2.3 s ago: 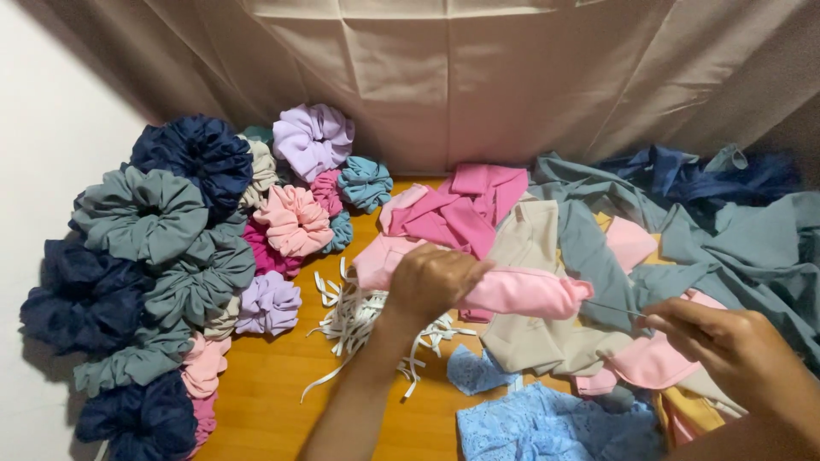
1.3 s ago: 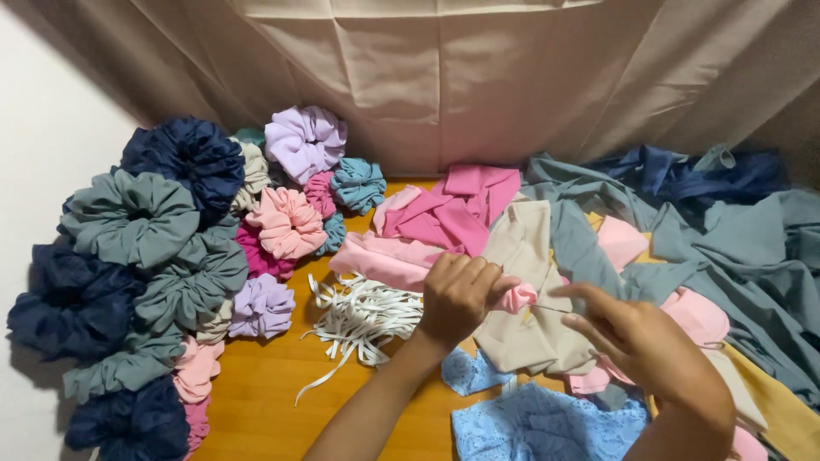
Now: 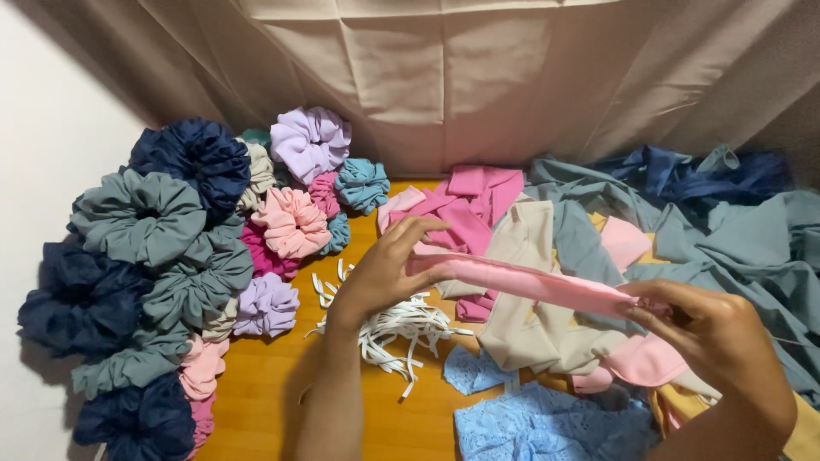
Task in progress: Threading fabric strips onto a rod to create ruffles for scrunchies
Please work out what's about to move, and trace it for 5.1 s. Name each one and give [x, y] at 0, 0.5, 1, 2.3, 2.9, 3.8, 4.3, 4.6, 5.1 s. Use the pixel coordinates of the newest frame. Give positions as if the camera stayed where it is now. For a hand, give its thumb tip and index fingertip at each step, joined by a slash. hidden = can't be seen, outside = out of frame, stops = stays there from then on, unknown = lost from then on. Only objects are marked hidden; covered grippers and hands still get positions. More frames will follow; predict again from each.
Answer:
light pink fabric tube: [512, 279] [494, 265] [503, 279] [417, 281] [422, 276] [417, 280] [413, 293] [412, 303] [413, 305]
thin metal rod: [653, 306] [666, 311] [669, 299] [600, 284] [570, 277] [585, 283] [576, 293] [568, 309] [563, 310]
left hand: [453, 272]/[451, 237] [401, 258]/[422, 247] [454, 271]/[453, 261] [503, 269]/[488, 276] [505, 267]/[506, 270] [478, 279]/[489, 283] [549, 322]/[504, 292] [562, 330]/[511, 306] [539, 286]/[519, 300]
right hand: [630, 319]/[628, 298] [700, 331]/[690, 300] [730, 317]/[715, 312] [668, 295]/[657, 288] [617, 289]/[612, 282] [640, 297]/[632, 290] [622, 303]/[615, 299] [613, 321]/[608, 321] [612, 326]/[596, 319]

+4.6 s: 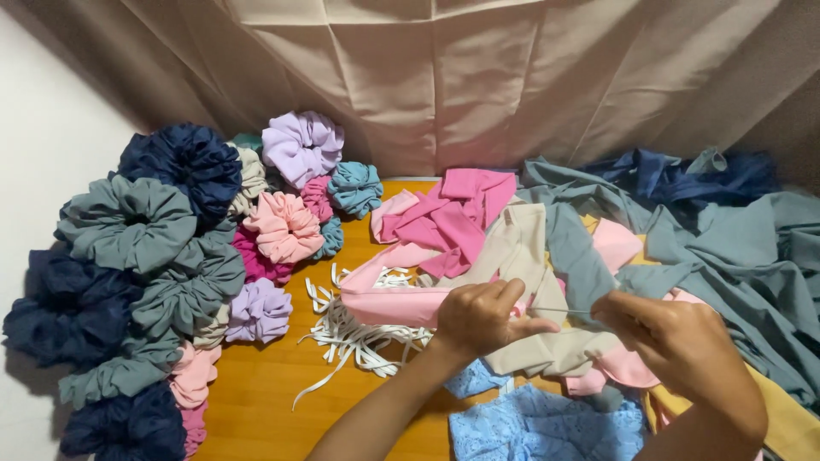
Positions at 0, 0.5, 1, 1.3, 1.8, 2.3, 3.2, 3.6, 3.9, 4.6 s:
light pink fabric tube: [407, 306] [409, 308] [407, 294] [465, 264] [494, 276] [495, 285] [495, 276] [528, 276] [500, 277] [507, 275]
thin metal rod: [564, 310] [559, 311] [570, 304] [602, 288] [604, 291] [600, 295] [618, 294] [617, 293] [621, 296] [631, 296]
left hand: [558, 331]/[507, 307] [535, 287]/[515, 302] [561, 327]/[554, 294] [437, 250]/[424, 248] [489, 261]/[469, 265] [491, 272]/[491, 268] [459, 265]/[461, 255] [518, 280]/[524, 256] [443, 271]/[453, 256] [444, 269]/[449, 249]
right hand: [608, 321]/[603, 322] [607, 327]/[592, 320] [599, 318]/[585, 312] [653, 308]/[642, 312] [656, 310]/[645, 314] [652, 311]/[639, 311] [678, 313]/[665, 314] [670, 312]/[661, 319] [680, 310]/[664, 314] [692, 314]/[675, 315]

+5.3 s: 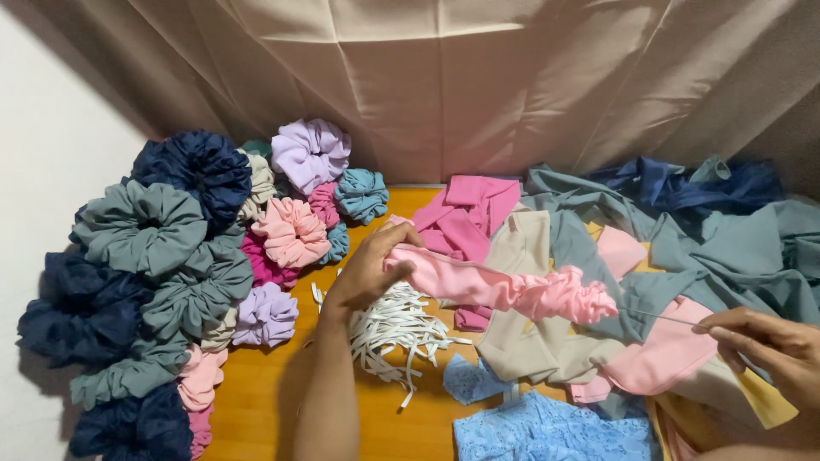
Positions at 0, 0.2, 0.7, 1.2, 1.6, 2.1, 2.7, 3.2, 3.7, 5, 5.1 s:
light pink fabric tube: [506, 291] [512, 302] [516, 304] [513, 302] [513, 305] [519, 310] [513, 302] [516, 290] [528, 283] [511, 292] [515, 292]
thin metal rod: [656, 316] [667, 326] [675, 330] [670, 327] [664, 326] [637, 316] [619, 315] [648, 311] [615, 299] [611, 302] [602, 297]
left hand: [407, 265]/[416, 259] [409, 270]/[416, 268] [414, 273]/[415, 270] [423, 302]/[429, 279] [441, 292]/[442, 282] [508, 303]/[500, 299] [519, 310]/[509, 255] [466, 297]/[471, 274] [512, 286]/[514, 276] [477, 287]/[476, 286] [474, 289]/[480, 288]
right hand: [716, 333]/[696, 333] [729, 341]/[707, 339] [740, 345]/[717, 344] [736, 342]/[713, 341] [727, 340]/[706, 340] [697, 329]/[680, 332] [675, 328]/[660, 336] [708, 327]/[690, 331] [663, 313]/[652, 324] [642, 310]/[634, 289] [622, 307]/[631, 259]

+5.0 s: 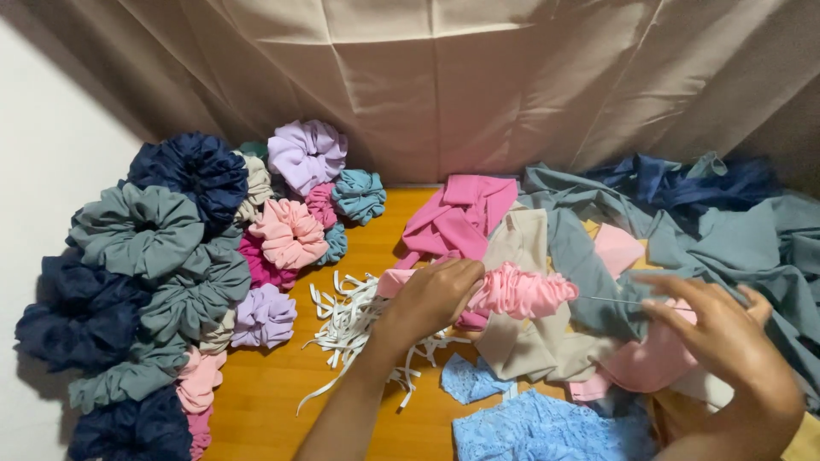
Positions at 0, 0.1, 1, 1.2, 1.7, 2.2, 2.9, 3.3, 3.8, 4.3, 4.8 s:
light pink fabric tube: [510, 291] [514, 290] [505, 308] [502, 292] [521, 289] [525, 296] [538, 293] [532, 287] [529, 282] [529, 290] [529, 293]
thin metal rod: [610, 300] [601, 294] [583, 304] [579, 306] [607, 305] [610, 311] [612, 303] [629, 306] [627, 306] [617, 307] [612, 304]
left hand: [476, 286]/[475, 285] [473, 288]/[479, 287] [478, 300]/[472, 300] [459, 279]/[454, 278] [466, 298]/[475, 255] [445, 285]/[434, 272] [517, 295]/[525, 263] [459, 281]/[465, 264] [479, 273]/[482, 278] [477, 263]/[474, 221] [511, 277]/[499, 281]
right hand: [641, 307]/[632, 286] [620, 305]/[629, 257] [515, 341]/[512, 278] [584, 323]/[576, 302] [642, 325]/[603, 307] [643, 324]/[604, 311] [636, 320]/[606, 309] [646, 323]/[624, 313] [643, 320]/[619, 311] [631, 319]/[609, 310] [623, 317]/[604, 313]

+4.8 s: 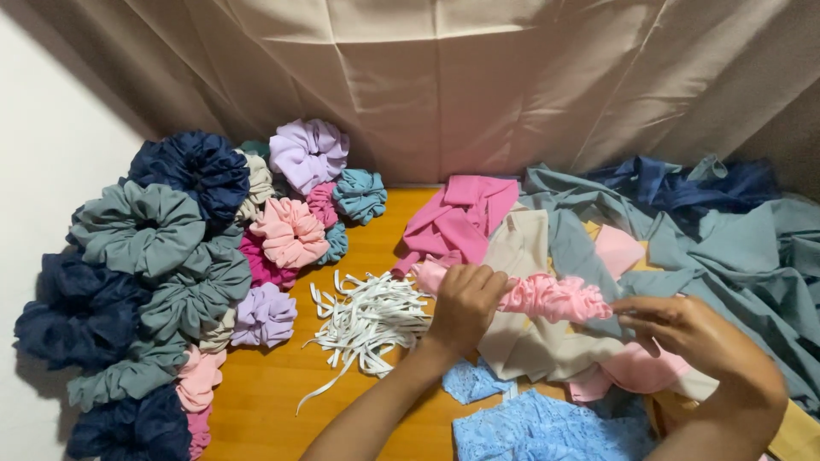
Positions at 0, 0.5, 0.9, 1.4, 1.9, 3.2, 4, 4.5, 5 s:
light pink fabric tube: [532, 296] [521, 274] [526, 290] [520, 287] [514, 266] [488, 265] [475, 258] [477, 252] [476, 260]
thin metal rod: [614, 307] [617, 302] [614, 307] [606, 305] [612, 298] [581, 293] [578, 283] [590, 286] [581, 286]
left hand: [513, 280]/[501, 283] [444, 256]/[446, 238] [496, 272]/[497, 269] [428, 250]/[441, 213] [448, 248]/[429, 242] [424, 241]/[411, 241] [415, 238]/[398, 243] [412, 243]/[392, 242] [404, 229]/[408, 234]
right hand: [625, 320]/[606, 316] [629, 314]/[611, 311] [627, 318]/[604, 310] [620, 317]/[598, 307] [623, 311]/[604, 304] [613, 313]/[589, 303] [614, 299]/[595, 301] [627, 302]/[610, 301] [620, 302]/[606, 300]

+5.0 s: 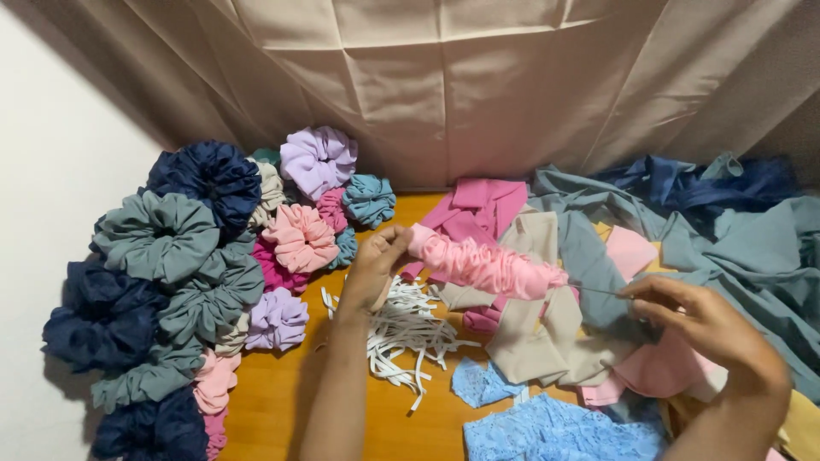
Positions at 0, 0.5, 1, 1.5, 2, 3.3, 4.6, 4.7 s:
light pink fabric tube: [484, 264] [483, 265] [499, 282] [479, 271] [492, 266] [487, 263] [468, 257] [469, 258]
thin metal rod: [592, 289] [551, 280] hidden hidden hidden hidden hidden hidden
left hand: [411, 234]/[415, 239] [432, 249]/[431, 243] [460, 267]/[460, 253] [446, 258]/[446, 246] [445, 250]/[445, 241] [441, 258]/[439, 246] [386, 231]/[381, 232] [392, 232]/[384, 233]
right hand: [633, 306]/[618, 304] [540, 286]/[535, 280] [520, 277]/[528, 245] [491, 286]/[497, 276] [524, 293]/[532, 280] [520, 287]/[526, 274] [516, 291]/[519, 268] [517, 293]/[521, 258]

